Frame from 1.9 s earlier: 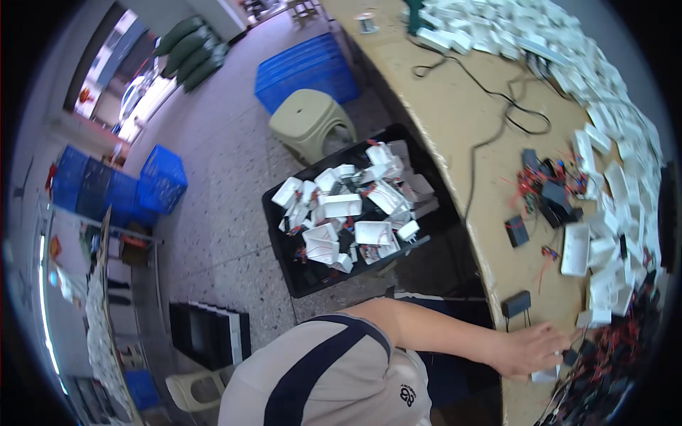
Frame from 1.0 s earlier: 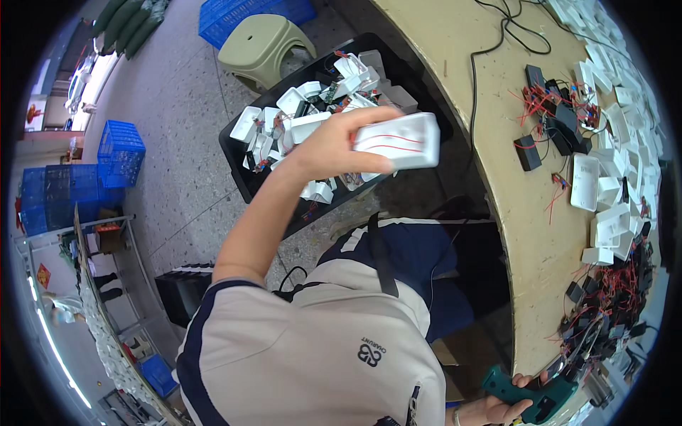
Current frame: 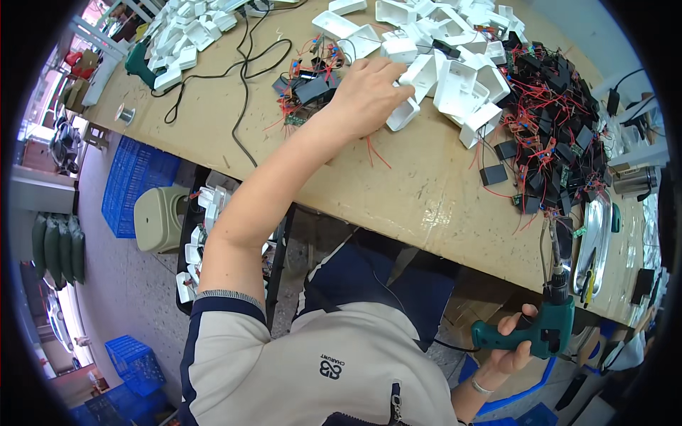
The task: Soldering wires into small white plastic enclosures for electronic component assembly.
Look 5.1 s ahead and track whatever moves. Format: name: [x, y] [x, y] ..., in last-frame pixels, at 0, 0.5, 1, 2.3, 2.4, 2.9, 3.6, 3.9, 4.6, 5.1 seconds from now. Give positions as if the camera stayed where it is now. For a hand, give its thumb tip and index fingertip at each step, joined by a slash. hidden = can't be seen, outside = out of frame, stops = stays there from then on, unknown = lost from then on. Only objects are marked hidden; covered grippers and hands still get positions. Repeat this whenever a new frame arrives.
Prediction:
green soldering gun: [546, 323] [540, 318] [539, 321] [536, 325] [536, 324] [517, 265] [503, 233] [504, 235] [518, 261] [514, 314]
white plastic enclosure: [401, 111] [386, 88] [451, 187] [449, 192] [449, 192] [449, 192] [449, 192] [449, 192] [449, 192] [455, 194]
circuit board with red wires and black box: [368, 130] [368, 130] [368, 130] [383, 99] [385, 101] [361, 169] [372, 183] [379, 191] [375, 188] [369, 183]
left hand: [390, 95]/[408, 88] [415, 119]/[401, 123] [415, 205]/[420, 199] [311, 18]/[327, 15] [302, 10]/[308, 3] [431, 220]/[436, 216] [437, 234]/[450, 231] [444, 236]/[453, 231] [441, 223]/[447, 218] [443, 197]/[441, 193]
right hand: [525, 347]/[540, 305] [521, 335]/[539, 295] [518, 342]/[531, 304] [514, 348]/[533, 307] [513, 347]/[531, 306] [515, 285]/[512, 238] [509, 244]/[494, 208] [510, 247]/[494, 209] [516, 281]/[511, 236] [494, 344]/[505, 297]

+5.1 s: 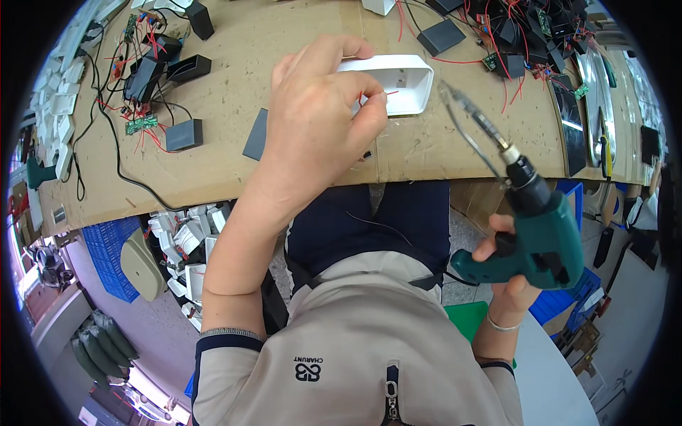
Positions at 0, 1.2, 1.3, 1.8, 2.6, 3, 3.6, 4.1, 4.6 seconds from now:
green soldering gun: [538, 234] [537, 151] [536, 150] [538, 158] [567, 197] [540, 254] [508, 239] [510, 234] [510, 221]
left hand: [371, 96]/[366, 92] [396, 169]/[394, 157] [396, 168]/[394, 157] [401, 174]/[403, 164] [384, 131]/[385, 119] [377, 101]/[374, 94] [377, 92]/[370, 97] [376, 90]/[374, 83] [376, 92]/[374, 86]
right hand: [520, 290]/[517, 204] [439, 183]/[488, 115] [439, 182]/[485, 115] [440, 167]/[471, 119] [491, 205]/[547, 154] [486, 280]/[517, 228] [468, 267]/[493, 218] [468, 265]/[490, 215] [469, 254]/[495, 201]

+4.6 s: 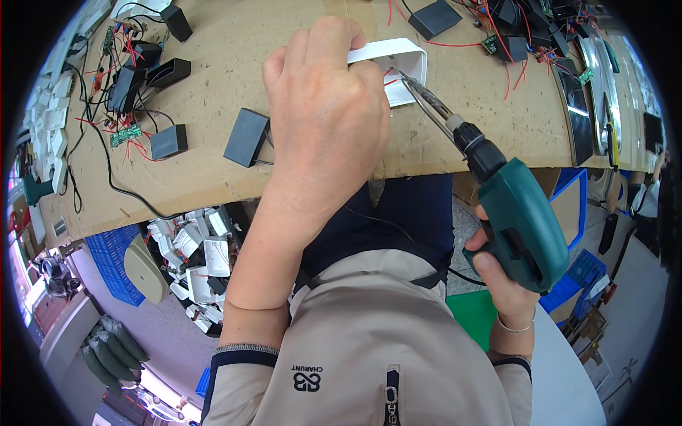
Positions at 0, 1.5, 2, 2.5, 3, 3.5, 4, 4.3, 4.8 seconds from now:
green soldering gun: [517, 216] [515, 205] [511, 208] [516, 207] [514, 207] [514, 208] [513, 209] [516, 213] [531, 247]
right hand: [473, 252]/[500, 195] [482, 247]/[513, 184] [482, 243]/[514, 181] [479, 251]/[513, 187] [476, 252]/[510, 187] [474, 256]/[507, 193] [472, 258]/[504, 194] [475, 260]/[505, 199] [481, 281]/[510, 220]

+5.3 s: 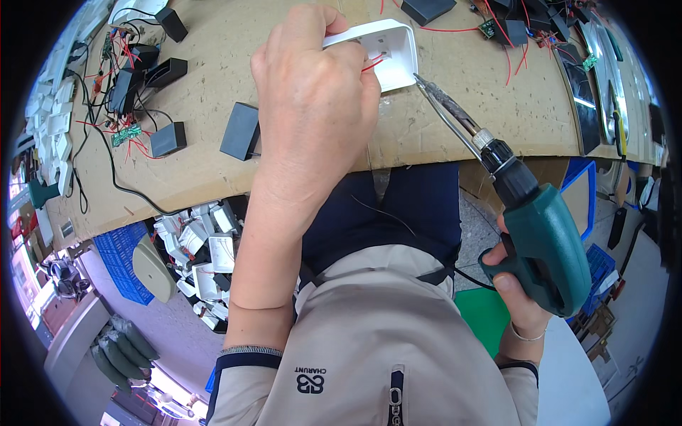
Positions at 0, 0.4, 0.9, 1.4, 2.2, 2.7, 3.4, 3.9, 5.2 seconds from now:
green soldering gun: [540, 241] [532, 226] [523, 205] [517, 195] [513, 202] [521, 210] [557, 237] [555, 233] [536, 236]
white plastic enclosure: [378, 55] [377, 56] [379, 58] [380, 57] [381, 57] [379, 57] [373, 59] [361, 59] [373, 59]
left hand: [365, 65]/[357, 55] [363, 65]/[357, 55] [364, 67]/[362, 57] [363, 66]/[360, 57] [365, 65]/[362, 55] [364, 67]/[361, 56] [369, 90]/[364, 60] [371, 93]/[369, 80] [362, 69]/[357, 66]
right hand: [493, 278]/[514, 220] [483, 275]/[509, 202] [479, 244]/[511, 184] [475, 240]/[505, 176] [473, 248]/[511, 179] [476, 258]/[508, 191] [505, 276]/[536, 207] [505, 270]/[537, 203] [487, 266]/[513, 209]

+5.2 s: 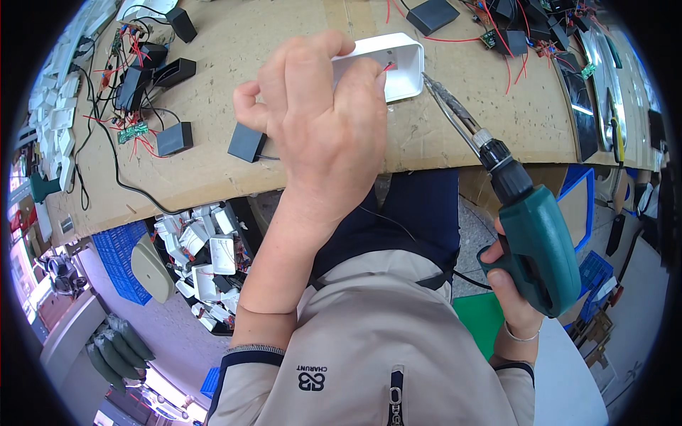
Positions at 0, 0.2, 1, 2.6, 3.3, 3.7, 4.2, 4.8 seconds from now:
green soldering gun: [534, 241] [529, 233] [528, 211] [531, 200] [509, 208] [468, 220] [483, 220] [536, 238]
white plastic enclosure: [382, 67] [384, 65] [390, 63] [394, 64] [396, 64] [396, 64] [395, 62] [389, 64]
left hand: [370, 77]/[366, 73] [373, 73]/[368, 67] [371, 68]/[371, 68] [372, 71]/[372, 66] [376, 68]/[376, 60] stops
right hand: [486, 269]/[512, 214] [483, 262]/[509, 205] [483, 245]/[513, 185] [502, 229]/[539, 169] [494, 229]/[523, 171] [482, 227]/[492, 179] [482, 232]/[502, 180] [492, 263]/[522, 207]

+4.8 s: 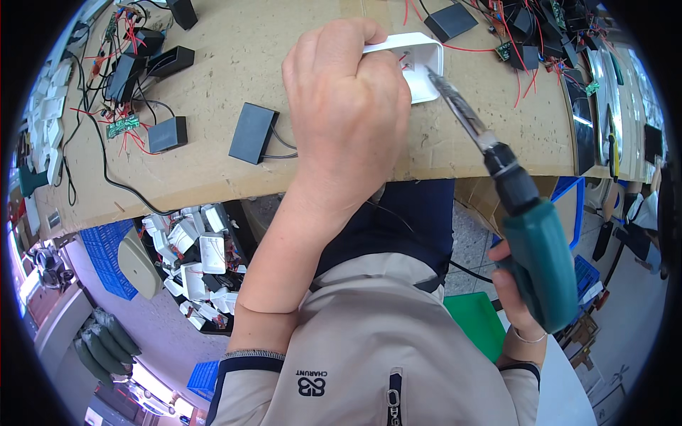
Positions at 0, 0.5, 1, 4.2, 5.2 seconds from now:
green soldering gun: [535, 250] [568, 239] [565, 239] [583, 273] [593, 203]
white plastic enclosure: [405, 66] [370, 73] [346, 62] [346, 62] [125, 269]
left hand: [384, 69]/[388, 61] [376, 96]/[375, 68] outside unknown
right hand: [491, 272]/[523, 219] [540, 272]/[541, 209] [546, 262]/[557, 212] [563, 291]/[582, 241] [573, 240]/[585, 176]

